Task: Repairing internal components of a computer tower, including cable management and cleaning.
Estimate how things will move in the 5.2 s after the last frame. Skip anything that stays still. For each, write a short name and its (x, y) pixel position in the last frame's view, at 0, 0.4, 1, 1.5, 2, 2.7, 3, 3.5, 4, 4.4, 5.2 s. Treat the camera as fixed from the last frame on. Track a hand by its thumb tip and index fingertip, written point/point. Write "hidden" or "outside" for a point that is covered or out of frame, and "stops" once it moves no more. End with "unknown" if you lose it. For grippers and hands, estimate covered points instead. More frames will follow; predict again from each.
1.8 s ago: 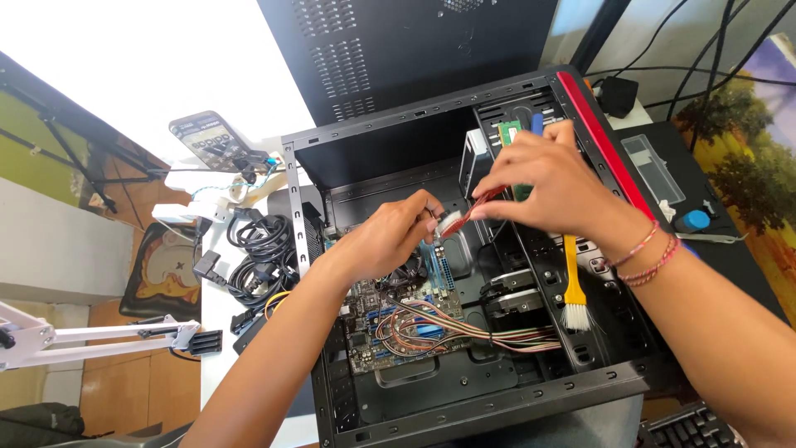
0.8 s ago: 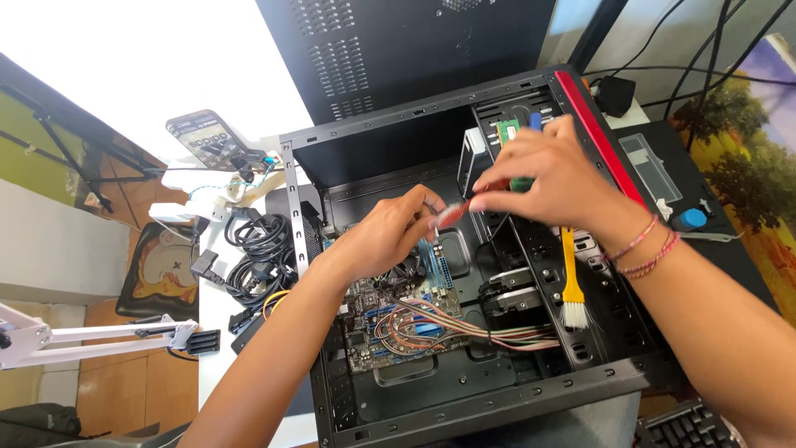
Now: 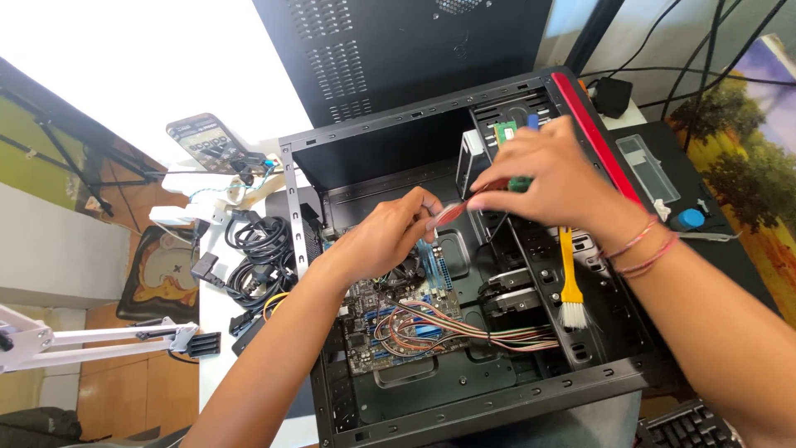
red toothbrush: (479, 195) (478, 198) (479, 197) (478, 196) (479, 196) (488, 155) (487, 188) (484, 187) (485, 191) stops
right hand: (477, 213)/(485, 194) (475, 218)/(481, 198) (475, 217)/(483, 196) (471, 218)/(481, 195) (470, 216)/(480, 192) (502, 158)/(492, 148) (482, 200)/(480, 191) (475, 204)/(475, 193) (479, 209)/(479, 191) (474, 213)/(472, 194) (475, 213)/(474, 196)

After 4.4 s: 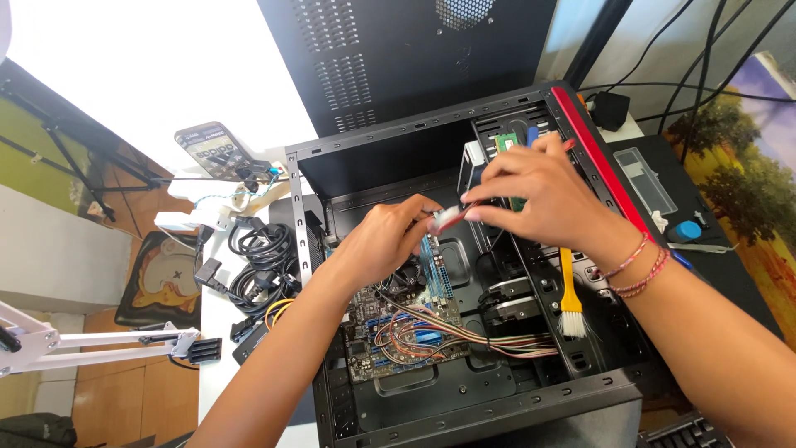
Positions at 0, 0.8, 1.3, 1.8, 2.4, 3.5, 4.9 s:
red toothbrush: (478, 204) (481, 203) (481, 196) (482, 197) (478, 206) (484, 197) (493, 200)
left hand: (432, 221)/(436, 213) (434, 222)/(441, 216) (438, 229)/(425, 227) (442, 234)/(422, 228) (439, 236)/(422, 226) (439, 248)/(434, 240) (437, 221)/(445, 233)
right hand: (473, 220)/(471, 202) (474, 220)/(472, 203) (476, 216)/(476, 204) (478, 216)/(480, 203) (473, 218)/(478, 212) (486, 208)/(486, 198) (487, 221)/(484, 204)

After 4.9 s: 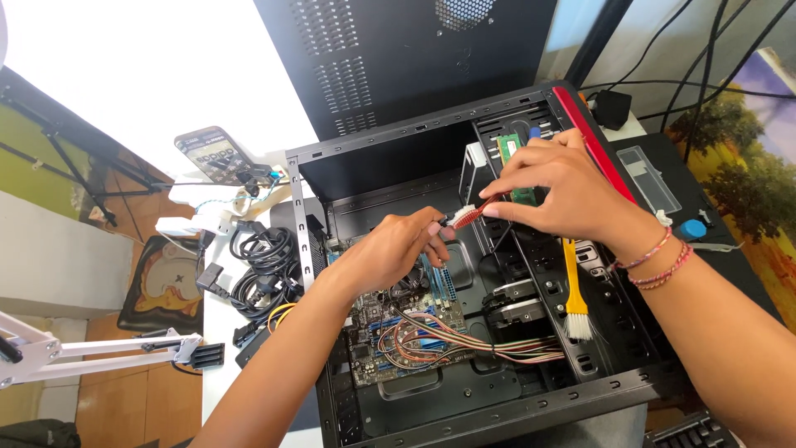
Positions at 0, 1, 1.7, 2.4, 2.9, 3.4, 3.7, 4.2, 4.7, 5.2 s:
red toothbrush: (494, 200) (483, 214) (487, 209) (480, 209) (486, 206) (489, 186) (484, 190) (487, 193) (482, 203) (479, 208)
left hand: (437, 222)/(445, 233) (437, 234)/(441, 245) (432, 231)/(437, 238) (434, 226)/(442, 219) (438, 224)/(438, 224) (435, 221)/(438, 207) (433, 223)/(437, 212) (432, 224)/(439, 213) (434, 230)/(443, 217) (436, 233)/(443, 223)
right hand: (487, 221)/(484, 204) (480, 232)/(480, 214) (484, 229)/(484, 213) (476, 229)/(479, 209) (480, 227)/(481, 207) (489, 197)/(490, 190) (480, 201)/(483, 197) (480, 205)/(481, 199) (483, 214)/(480, 207) (477, 220)/(475, 211)

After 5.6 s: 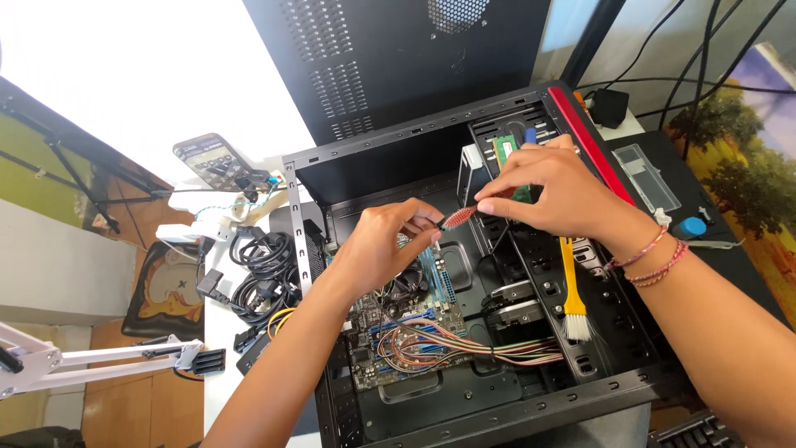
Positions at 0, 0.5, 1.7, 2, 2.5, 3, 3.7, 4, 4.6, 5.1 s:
red toothbrush: (488, 200) (481, 205) (484, 207) (483, 209) (490, 200) (486, 208) (489, 203) (484, 208) (479, 219) (481, 206)
left hand: (437, 237)/(438, 221) (438, 239)/(422, 204) (437, 235)/(422, 208) (435, 237)/(422, 209) (437, 236)/(424, 213) (438, 235)/(428, 210) (436, 234)/(440, 215) stops
right hand: (482, 218)/(482, 206) (479, 221)/(479, 208) (480, 225)/(479, 210) (477, 226)/(477, 211) (485, 219)/(484, 205) (487, 225)/(485, 210) (485, 225)/(480, 208) (481, 230)/(477, 211) (478, 234)/(475, 218) (476, 221)/(475, 209)

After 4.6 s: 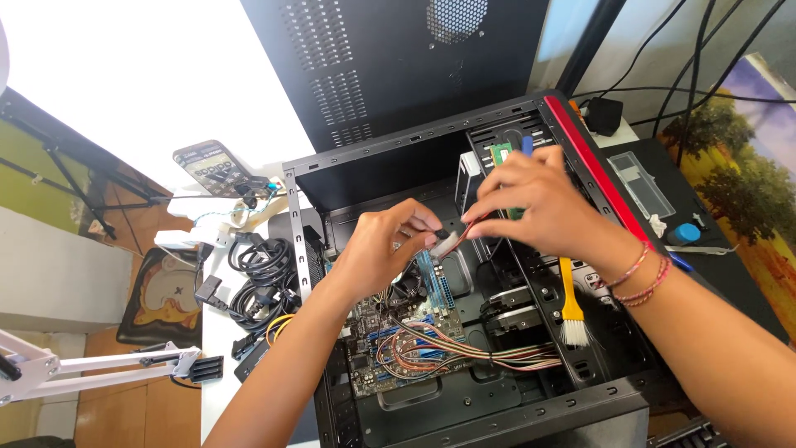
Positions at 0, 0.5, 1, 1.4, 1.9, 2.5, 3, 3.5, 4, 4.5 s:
red toothbrush: (476, 224) (479, 211) (486, 200) (475, 215) (484, 210) (479, 214) (480, 217) (485, 211) (487, 207) (489, 194)
left hand: (433, 238)/(433, 226) (434, 234)/(434, 220) (433, 234)/(429, 199) (435, 243)/(429, 192) (440, 241)/(430, 189) (436, 237)/(429, 191) (436, 233)/(437, 218) (433, 230)/(440, 220) (435, 233)/(434, 222) (433, 233)/(432, 222)
right hand: (475, 239)/(472, 224) (473, 227)/(472, 215) (483, 216)/(484, 208) (472, 224)/(476, 214) (477, 223)/(481, 212) (476, 228)/(478, 212) (477, 235)/(478, 214) (480, 229)/(482, 208) (482, 228)/(483, 207) (491, 209)/(494, 194)

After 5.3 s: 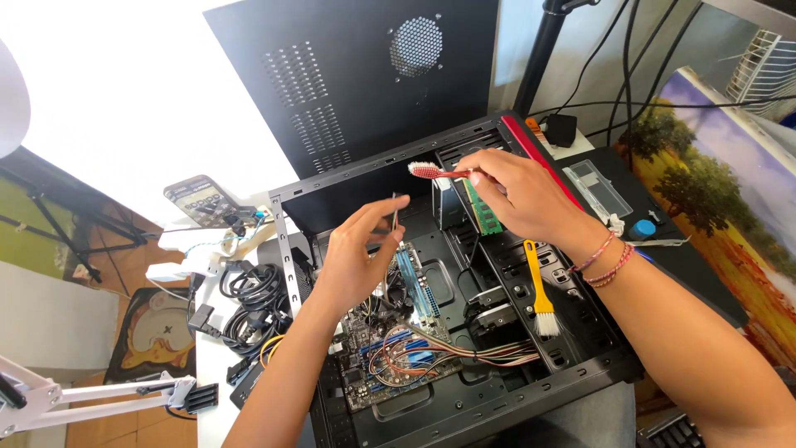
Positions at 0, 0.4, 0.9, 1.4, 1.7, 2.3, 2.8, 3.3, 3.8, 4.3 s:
red toothbrush: (460, 174) (444, 204) (438, 209) (440, 223) (441, 216) (443, 203) (440, 216) (440, 224) (442, 228) (444, 210)
multicolored cable bundle: (414, 341) (409, 350) stops
left hand: (400, 230)/(405, 197) (402, 241)/(404, 190) (409, 248)/(407, 197) (393, 245)/(407, 197) (400, 251)/(406, 193) (396, 251)/(404, 195) (405, 254)/(405, 197) (406, 258)/(408, 199) (393, 257)/(409, 199) (403, 257)/(408, 201)
right hand: (473, 175)/(462, 168) (455, 206)/(441, 198) (454, 213)/(439, 203) (454, 220)/(450, 212) stops

